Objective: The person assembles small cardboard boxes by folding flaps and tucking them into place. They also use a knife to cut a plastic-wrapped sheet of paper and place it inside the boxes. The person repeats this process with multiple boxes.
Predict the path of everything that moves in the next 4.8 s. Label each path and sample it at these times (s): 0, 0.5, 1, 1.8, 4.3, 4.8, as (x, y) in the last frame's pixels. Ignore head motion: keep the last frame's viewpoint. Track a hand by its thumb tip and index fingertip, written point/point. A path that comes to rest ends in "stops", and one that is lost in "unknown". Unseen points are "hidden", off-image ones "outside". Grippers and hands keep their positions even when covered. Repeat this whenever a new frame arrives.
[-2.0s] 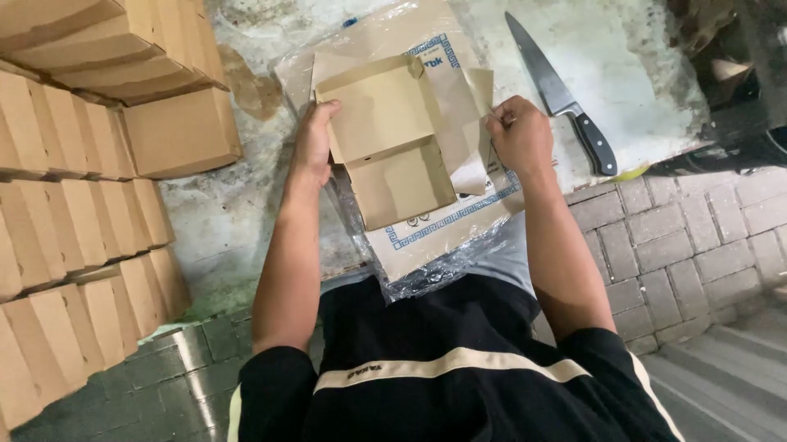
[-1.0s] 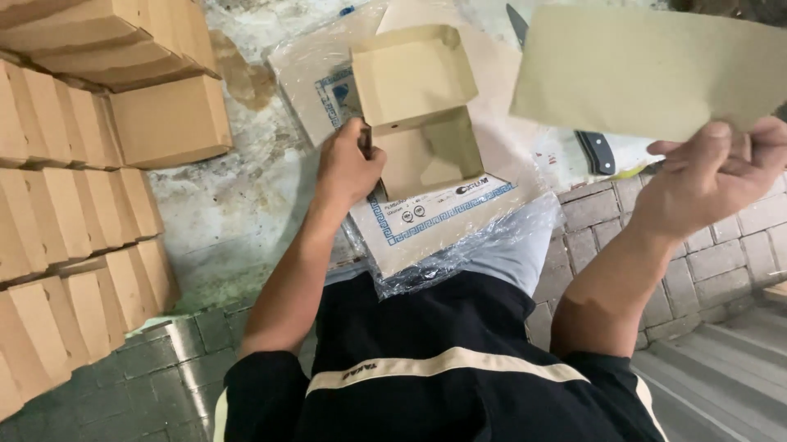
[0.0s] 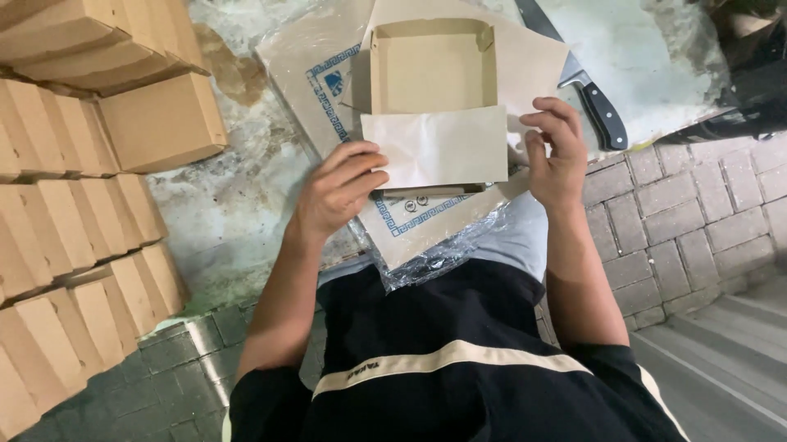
small cardboard box: (435, 86) (433, 113) (436, 109) (443, 154) outside hidden
large brown paper sheet: (519, 71) (519, 71) (519, 71) (519, 71) (458, 59) (475, 100)
left hand: (377, 168)/(388, 180) (378, 193)/(389, 187) (382, 165)/(385, 150) (385, 192)/(412, 171) (418, 131)/(405, 93) (462, 199)/(460, 159)
right hand: (539, 129)/(524, 118) (463, 193)/(484, 172) (483, 208)/(489, 153) (483, 189)/(528, 154) outside (540, 94)/(537, 70)

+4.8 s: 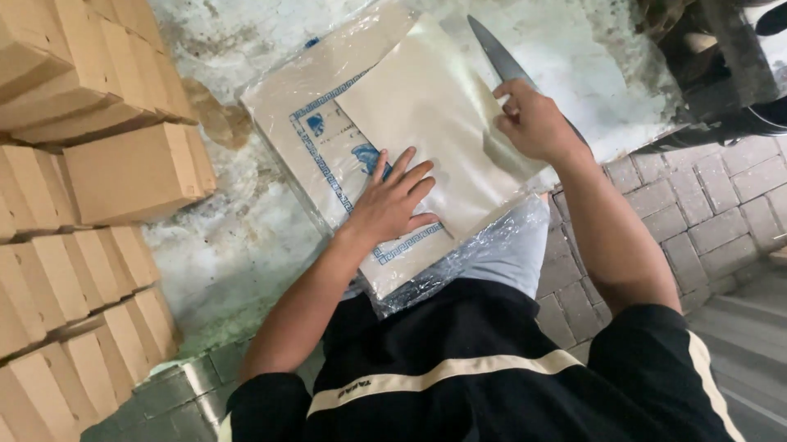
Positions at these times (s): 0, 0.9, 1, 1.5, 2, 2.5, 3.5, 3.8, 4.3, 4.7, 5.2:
large brown paper sheet: (440, 129) (422, 149) (420, 148) (449, 158) (414, 174) (412, 192) (408, 187) (408, 187) (404, 192) (413, 186) (412, 153)
left hand: (438, 220)/(433, 182) (386, 191)/(377, 200) (385, 189)/(376, 199) (341, 159)/(336, 149) (345, 131)/(347, 128) (346, 171)/(361, 175) (376, 177)/(373, 146) (375, 177)/(372, 144) (376, 181)/(365, 139) (376, 187)/(355, 145) (434, 228)/(421, 193)
right hand: (502, 118)/(497, 97) (489, 181)/(502, 181) (490, 183)/(501, 179) (530, 164)/(543, 167) (472, 131)/(475, 104) (469, 160)/(456, 156) (446, 174)/(454, 149) (449, 174)/(457, 150) (375, 176)/(373, 133) (472, 171)/(490, 124) (473, 194)/(486, 153)

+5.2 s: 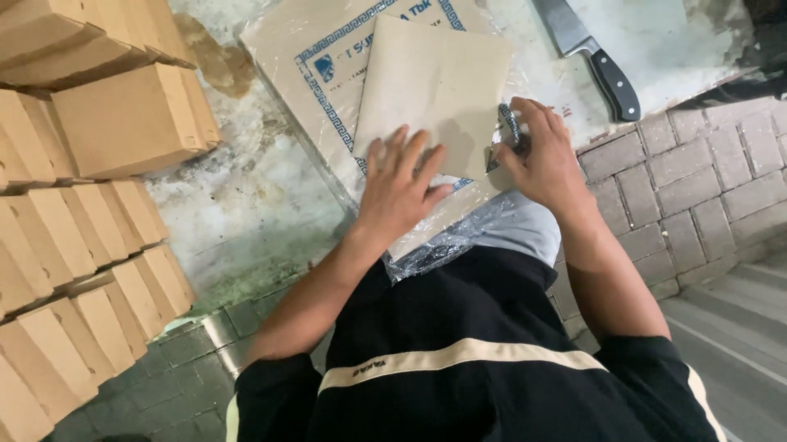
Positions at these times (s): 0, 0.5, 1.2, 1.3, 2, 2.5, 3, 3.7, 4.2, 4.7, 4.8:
large brown paper sheet: (433, 98) (428, 133) (437, 151) (432, 147) (440, 147) (432, 136) (436, 136) (425, 132) stops
left hand: (454, 187)/(441, 147) (441, 241)/(431, 187) (399, 226)/(403, 211) (395, 221)/(398, 200) (393, 201)/(400, 197) (386, 182)/(364, 161) (401, 174)/(397, 148) (415, 168)/(385, 135) (407, 188)/(370, 139) (382, 201)/(393, 165) (385, 195)/(386, 180)
right hand: (499, 149)/(516, 101) (511, 155)/(506, 109) (504, 172)/(492, 138) (511, 158)/(490, 139) (497, 154)/(495, 146) (494, 141)/(508, 138) (483, 133)/(510, 141) (416, 166)/(420, 121) (487, 139)/(484, 68) (598, 79)/(621, 32) (609, 74)/(614, 46)

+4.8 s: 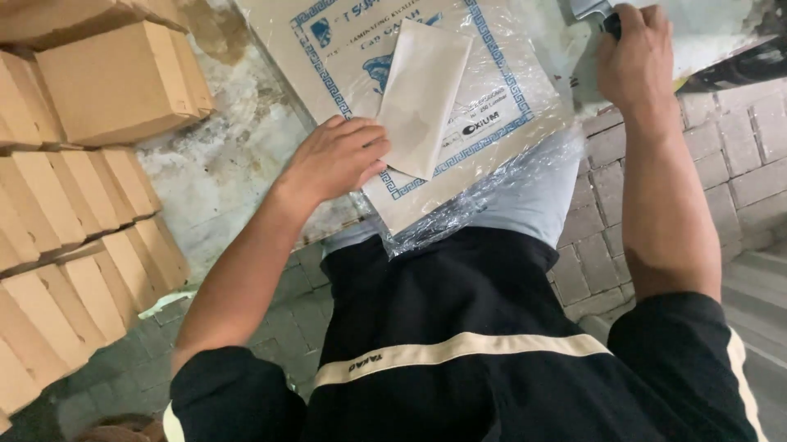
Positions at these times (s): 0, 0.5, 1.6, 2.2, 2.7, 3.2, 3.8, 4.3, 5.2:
large brown paper sheet: (423, 98) (454, 55) (484, 58) (494, 50) (489, 63) (493, 85) (491, 84) (491, 136) (489, 140)
black-handled knife: (596, 9) (619, 192) (524, 172) (541, 165) (548, 172) (516, 205) (533, 187) (527, 189) (519, 151)
left hand: (380, 166)/(381, 150) (472, 123)/(471, 115) (520, 141)/(515, 81) (532, 138)/(519, 80) (525, 150)/(516, 86) (511, 156)/(512, 102) (508, 154)/(513, 98) (504, 151)/(505, 90) (506, 154)/(502, 94)
right hand: (616, 39)/(622, 8) (616, 244)/(622, 208) (519, 215)/(513, 209) (540, 202)/(538, 214) (545, 210)/(545, 222) (514, 255)/(505, 241) (525, 229)/(517, 216) (511, 230)/(509, 235) (508, 207)/(501, 195)

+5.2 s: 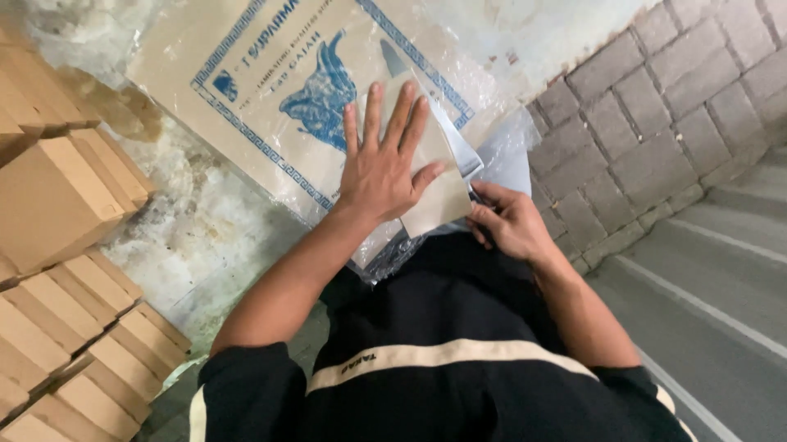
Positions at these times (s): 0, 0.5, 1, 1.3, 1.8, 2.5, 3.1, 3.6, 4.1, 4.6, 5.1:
large brown paper sheet: (416, 166) (415, 178) (385, 183) (385, 183) (443, 174) (468, 100) (405, 142) (379, 123) (360, 92) (389, 79) (409, 118)
cut brown paper strip: hidden hidden (371, 66) (235, 72) (211, 46) stops
black-handled knife: (462, 153) (577, 137) outside outside outside outside outside outside (565, 28) (514, 254) (467, 194)
left hand: (446, 166)/(427, 100) (439, 162)/(419, 100) (326, 138)/(306, 69) (128, 52)/(132, 48) (356, 219)/(325, 131) (350, 206)/(352, 205) (392, 191)/(329, 134) (313, 96)/(278, 70) (285, 52)/(287, 61) outside (415, 103)/(383, 49)
right hand: (468, 213)/(460, 199) (554, 195)/(554, 179) (536, 15)/outside (467, 96)/(483, 67) (500, 169)/(491, 158) (540, 79)/(557, 62) (490, 102)/(488, 89) (544, 65)/(574, 42) (572, 104)/(582, 75) (548, 290)/(548, 265) (480, 254)/(480, 214)

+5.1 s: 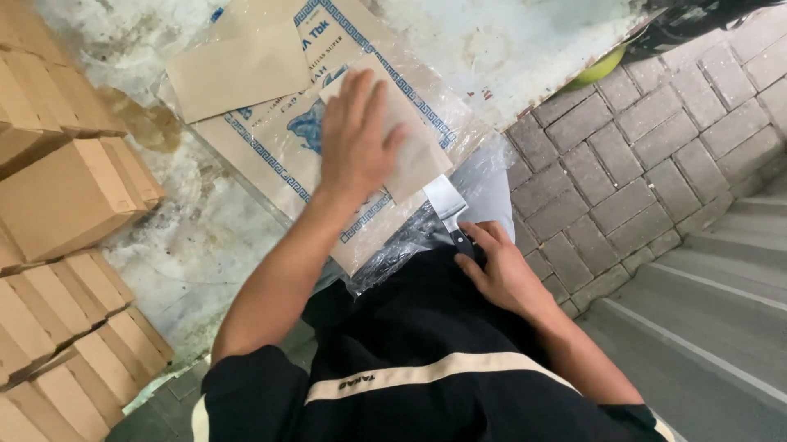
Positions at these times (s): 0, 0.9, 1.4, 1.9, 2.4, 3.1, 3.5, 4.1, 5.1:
large brown paper sheet: (396, 133) (396, 117) (399, 128) (398, 129) (410, 133) (400, 173) (396, 170) stops
black-handled knife: (445, 199) (458, 186) (520, 200) (504, 240) (463, 214) (438, 220) (440, 187) stops
left hand: (402, 121)/(377, 77) (444, 154)/(433, 104) (442, 186)/(416, 110) (409, 155)/(420, 132) (429, 159)/(426, 116) (418, 153)/(386, 104) (417, 151)/(390, 105) (418, 152)/(399, 103) (420, 161)/(406, 97)
right hand: (459, 261)/(460, 226) (463, 244)/(455, 226) (517, 261)/(510, 237) (512, 302)/(500, 282) (460, 263)/(452, 249) (441, 256)/(426, 245) (435, 235)/(425, 233) (437, 228)/(428, 229) (438, 235)/(428, 228)

